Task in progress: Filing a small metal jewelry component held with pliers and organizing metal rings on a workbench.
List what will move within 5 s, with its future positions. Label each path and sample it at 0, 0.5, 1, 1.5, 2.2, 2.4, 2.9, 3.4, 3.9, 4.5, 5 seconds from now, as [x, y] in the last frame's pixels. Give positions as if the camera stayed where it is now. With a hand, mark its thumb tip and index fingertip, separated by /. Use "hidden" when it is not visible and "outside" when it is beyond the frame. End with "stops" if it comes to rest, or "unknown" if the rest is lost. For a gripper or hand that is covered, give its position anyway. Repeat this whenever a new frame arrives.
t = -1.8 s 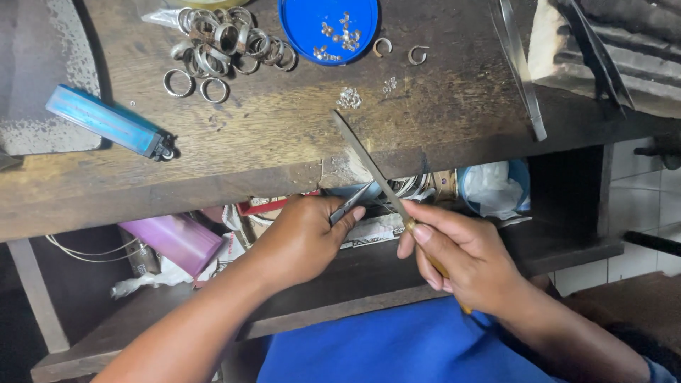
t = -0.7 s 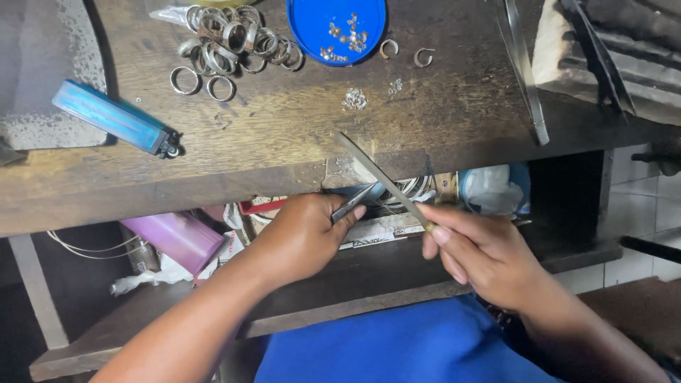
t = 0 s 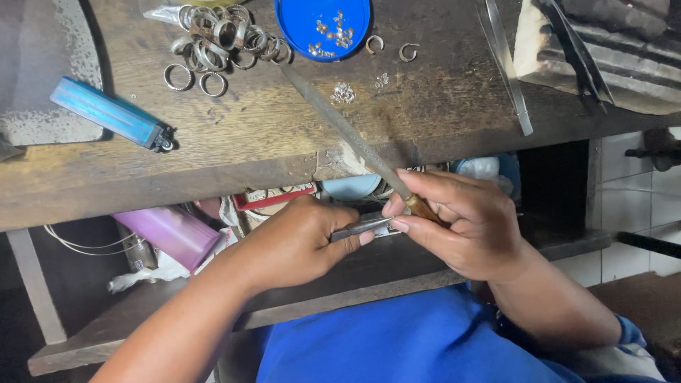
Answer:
metal file with wooden handle: [389, 179] [388, 171] [387, 171] [419, 181] [412, 224] [398, 207] [414, 207] [483, 149] [474, 118] [469, 123] [469, 123]
needle-nose pliers: [347, 231] [346, 232] [346, 231] [337, 204] [347, 207] [347, 209] [346, 207] [307, 206] [285, 194] [265, 183] [264, 185]
tiny metal jewelry component: [393, 219] [393, 219] [393, 216] [369, 171] [370, 168] [371, 169] [371, 167] [342, 161] hidden hidden hidden
folded printed paper: [374, 218] [374, 218] [374, 218] [374, 218] [374, 218] [374, 218] [374, 218] [374, 218] [374, 218] [346, 230] [341, 228]
left hand: [370, 240]/[339, 248] [370, 241]/[345, 249] [370, 239]/[345, 249] [359, 203]/[325, 228] [368, 204]/[352, 233] [368, 207]/[349, 234] [368, 204]/[349, 234] [338, 206]/[305, 229] [320, 190]/[305, 220] [307, 180]/[299, 205] [307, 180]/[296, 208]
right hand: [396, 220]/[403, 172] [394, 224]/[402, 170] [393, 221]/[400, 168] [435, 223]/[426, 174] [435, 250]/[415, 215] [417, 234]/[403, 197] [432, 235]/[422, 197] [499, 197]/[496, 156] [502, 138]/[495, 115] [389, 240]/[367, 240] [400, 217]/[406, 233]

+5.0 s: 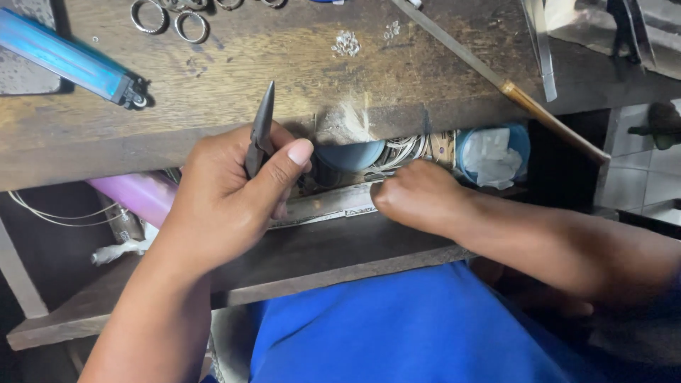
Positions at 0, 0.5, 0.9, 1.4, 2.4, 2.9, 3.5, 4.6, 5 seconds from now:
needle-nose pliers: [257, 152] [256, 155] [258, 154] [259, 153] [259, 155] [260, 154] [261, 156] [334, 201] [331, 198]
folded printed paper: [340, 202] [340, 205] [336, 207] [341, 202] [345, 199] [344, 202] [342, 195] [383, 187] [383, 187]
left hand: [307, 147]/[294, 179] [305, 148]/[292, 180] [305, 148]/[292, 184] [309, 148]/[295, 180] [308, 149]/[295, 181] [310, 150]/[294, 181] [308, 148]/[292, 186] [356, 204]/[335, 208] [353, 199]/[345, 195]
right hand: [403, 192]/[409, 208] [391, 186]/[397, 190] [378, 204]/[385, 201] [389, 192]/[397, 186] [408, 168]/[423, 173] [409, 204]/[419, 200] [410, 188]/[377, 172] [418, 23]/[403, 18] [396, 41]/[389, 24]

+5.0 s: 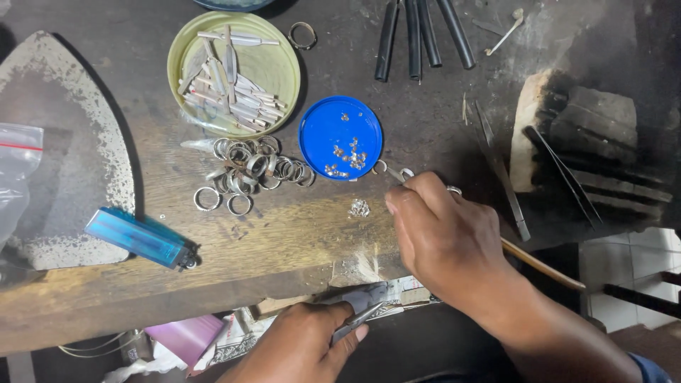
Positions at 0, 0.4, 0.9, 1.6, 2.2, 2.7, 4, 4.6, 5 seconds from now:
needle-nose pliers: [345, 330] [343, 329] [357, 326] [357, 321] [354, 323] [354, 332] [321, 318] [330, 316] [353, 313]
tiny metal jewelry component: hidden hidden [396, 283] [387, 286] [386, 286] [388, 296] [348, 271] [359, 275] [381, 280]
left hand: [365, 334]/[357, 324] [371, 330]/[348, 345] [383, 328]/[376, 314] [380, 322]/[360, 326] [378, 323]/[356, 341] [382, 332]/[358, 350] [345, 309]/[335, 342] [352, 314]/[344, 338] [369, 317]/[349, 342]
right hand: [400, 209]/[394, 201] [424, 217]/[418, 229] [403, 275]/[407, 289] [394, 281]/[398, 294] [395, 302]/[383, 289] [396, 308]/[391, 306] [393, 322]/[387, 320] [360, 318]/[370, 322] [438, 350]/[420, 334]

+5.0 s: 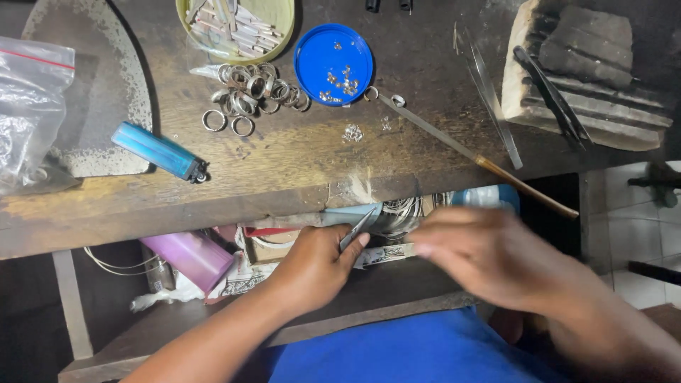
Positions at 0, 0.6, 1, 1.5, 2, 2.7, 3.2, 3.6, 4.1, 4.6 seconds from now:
metal file with wooden handle: [473, 156] [476, 188] [430, 252] [418, 242] [418, 241] [423, 240] [407, 241] [407, 239] [403, 235] [430, 205]
needle-nose pliers: [350, 236] [351, 232] [353, 231] [352, 233] [352, 233] [353, 236] [358, 235] [359, 233] [357, 233] [362, 247]
tiny metal jewelry component: [377, 206] [372, 203] [376, 202] [376, 205] [378, 204] [375, 204] [374, 201] [376, 200] [374, 200] [391, 221]
left hand: [365, 240]/[347, 262] [365, 233]/[344, 252] [368, 230]/[357, 248] [366, 231]/[355, 248] [366, 232]/[349, 251] [372, 235]/[357, 261] [375, 236]/[360, 262] [376, 236]/[361, 262] [374, 235]/[366, 257] [379, 248]/[359, 264]
right hand: [424, 254]/[409, 242] [487, 192]/[478, 181] [432, 257]/[411, 220] [421, 246]/[402, 216] [422, 245]/[404, 214] [424, 252]/[411, 216] [405, 249]/[392, 210] [406, 246]/[392, 208] [401, 244]/[391, 206] [420, 224]/[425, 174]

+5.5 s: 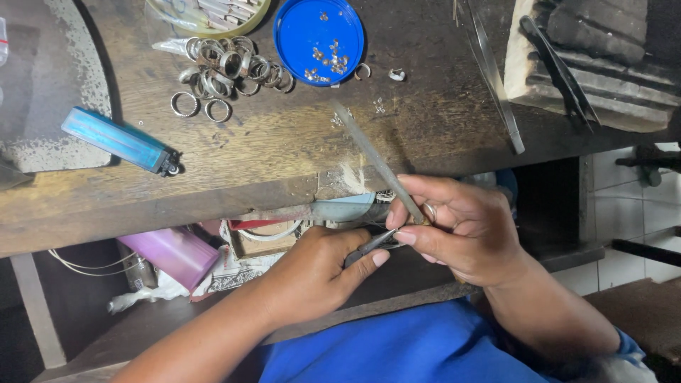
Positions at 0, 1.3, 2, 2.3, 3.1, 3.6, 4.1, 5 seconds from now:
metal file with wooden handle: [406, 200] [422, 201] [416, 248] [396, 225] [441, 203] [347, 177] [400, 133] [430, 163]
needle-nose pliers: [360, 253] [342, 227] [349, 224] [347, 223] [342, 229] [329, 237] [320, 213] [315, 189]
tiny metal jewelry component: [396, 230] [367, 195] [367, 189] [365, 187] [371, 198] [361, 206] [367, 202] [382, 190]
left hand: [385, 256]/[364, 265] [364, 224]/[339, 252] [367, 222]/[358, 248] [368, 221]/[350, 250] [360, 230]/[339, 250] [347, 241]/[323, 259] [363, 217]/[346, 248] [379, 187]/[384, 211]
right hand: [400, 239]/[402, 178] [427, 221]/[419, 176] [425, 256]/[405, 222] [400, 230]/[383, 195] [429, 224]/[433, 178] [363, 192]/[342, 158] [391, 176]/[395, 105] [399, 197]/[438, 131]

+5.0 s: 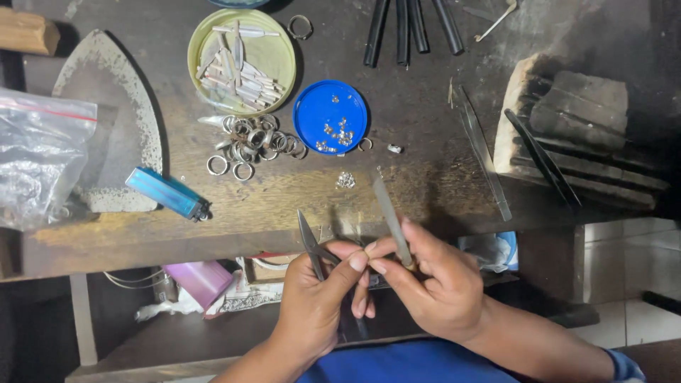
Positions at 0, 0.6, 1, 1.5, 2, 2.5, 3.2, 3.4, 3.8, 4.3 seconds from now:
metal file with wooden handle: [402, 247] [419, 219] [410, 256] [399, 255] [398, 260] [410, 258] [435, 265] [467, 205] [477, 194] [477, 194]
needle-nose pliers: [314, 251] [337, 266] [339, 288] [341, 300] [343, 296] [348, 293] [274, 291] [306, 304] [308, 283] [312, 298]
tiny metal jewelry component: [367, 259] [392, 258] [388, 278] [382, 292] [380, 292] hidden hidden hidden hidden hidden
left hand: [366, 255]/[369, 274] [384, 263]/[395, 255] [381, 280]/[385, 284] [376, 295]/[377, 307] [376, 298]/[376, 307] [378, 296]/[378, 303] [305, 288]/[305, 310] [319, 304]/[319, 298] [288, 299]/[285, 296] [294, 306]/[302, 293]
right hand: [383, 263]/[410, 223] [414, 257]/[417, 203] [397, 277]/[407, 238] [391, 293]/[395, 234] [388, 293]/[385, 227] [395, 277]/[396, 207] [424, 278]/[417, 245] [469, 224]/[470, 201] [453, 230]/[448, 236] [377, 257]/[371, 250]

